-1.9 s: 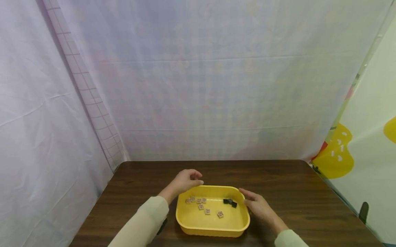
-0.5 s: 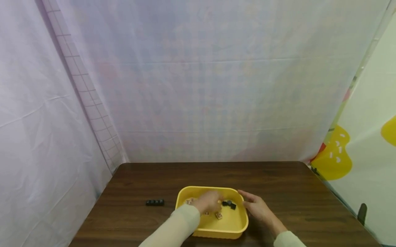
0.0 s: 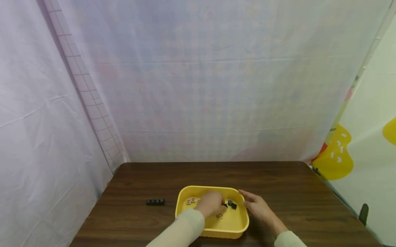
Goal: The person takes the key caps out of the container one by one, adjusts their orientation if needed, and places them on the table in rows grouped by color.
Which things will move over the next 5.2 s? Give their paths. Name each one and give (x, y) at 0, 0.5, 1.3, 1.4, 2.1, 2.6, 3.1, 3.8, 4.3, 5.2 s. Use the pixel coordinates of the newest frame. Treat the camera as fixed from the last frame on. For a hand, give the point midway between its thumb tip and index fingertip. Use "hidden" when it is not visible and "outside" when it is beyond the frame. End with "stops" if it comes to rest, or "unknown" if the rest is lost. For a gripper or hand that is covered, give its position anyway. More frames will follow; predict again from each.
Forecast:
black key cap: (225, 205) (223, 201) (217, 198) (217, 198) (212, 190) (200, 183) (181, 182) (148, 190) (143, 200) (144, 201)
left hand: (229, 205) (228, 200) (222, 196) (222, 196) (219, 188) (207, 182) (189, 180) (156, 189) (151, 198) (153, 199)

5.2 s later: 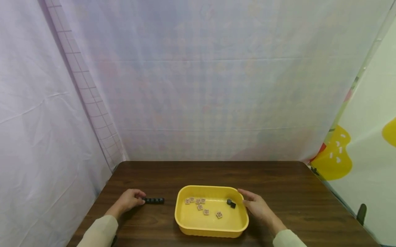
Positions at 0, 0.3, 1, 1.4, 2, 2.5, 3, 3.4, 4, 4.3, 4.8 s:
black key cap: (229, 202) (229, 202) (229, 202) (229, 202) (229, 202) (229, 202) (226, 202) (224, 202) (224, 200) (219, 190) (205, 182)
left hand: (152, 198) (152, 194) (185, 180) (213, 181) (230, 188) (233, 199) (231, 200) (230, 201) (231, 199) (225, 190) (212, 181)

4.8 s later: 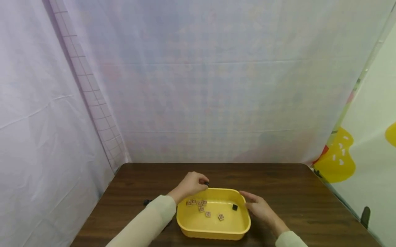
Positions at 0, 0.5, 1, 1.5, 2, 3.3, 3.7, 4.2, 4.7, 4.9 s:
black key cap: (207, 183) (181, 181) (155, 184) (140, 195) (140, 201) hidden (141, 202) stops
left hand: (214, 183) (190, 180) (164, 184) (148, 194) (148, 199) (173, 181) (214, 183) (237, 195) (240, 200) (241, 205)

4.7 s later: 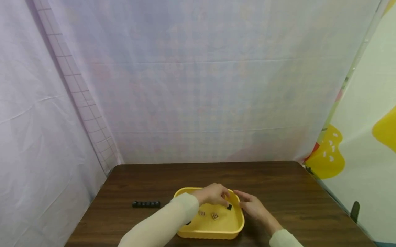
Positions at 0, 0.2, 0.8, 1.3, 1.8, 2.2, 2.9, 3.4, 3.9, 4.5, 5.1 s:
black key cap: (229, 207) (229, 207) (229, 210) (228, 201) (210, 186) (187, 185) (149, 185) (131, 194) (127, 202) stops
left hand: (234, 199) (235, 204) (233, 209) (232, 204) (218, 187) (199, 181) (157, 183) (138, 193) (135, 201) (138, 201) (141, 188)

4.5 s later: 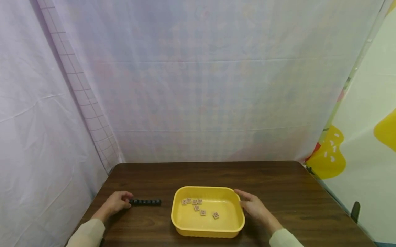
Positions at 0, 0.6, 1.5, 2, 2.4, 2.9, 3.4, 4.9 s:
pale pink key cap: (216, 215) (216, 215) (216, 215) (216, 215) (216, 215) (215, 213) (213, 209) (157, 215)
left hand: (139, 199) (143, 186) (212, 195) (222, 205) (224, 210) (221, 213) (221, 207) (166, 212)

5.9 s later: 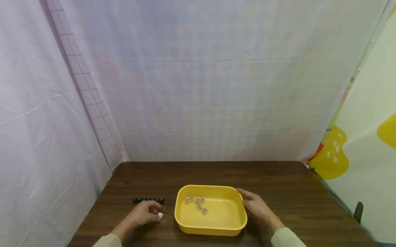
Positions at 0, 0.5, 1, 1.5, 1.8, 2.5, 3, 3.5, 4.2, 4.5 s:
pale pink key cap: (204, 211) (204, 211) (204, 211) (204, 211) (204, 211) (205, 209) (205, 205) (203, 200) (188, 192) (173, 192)
left hand: (168, 211) (179, 195) (203, 195) (209, 201) (212, 204) (210, 208) (213, 206) (212, 200) (196, 191) (182, 190)

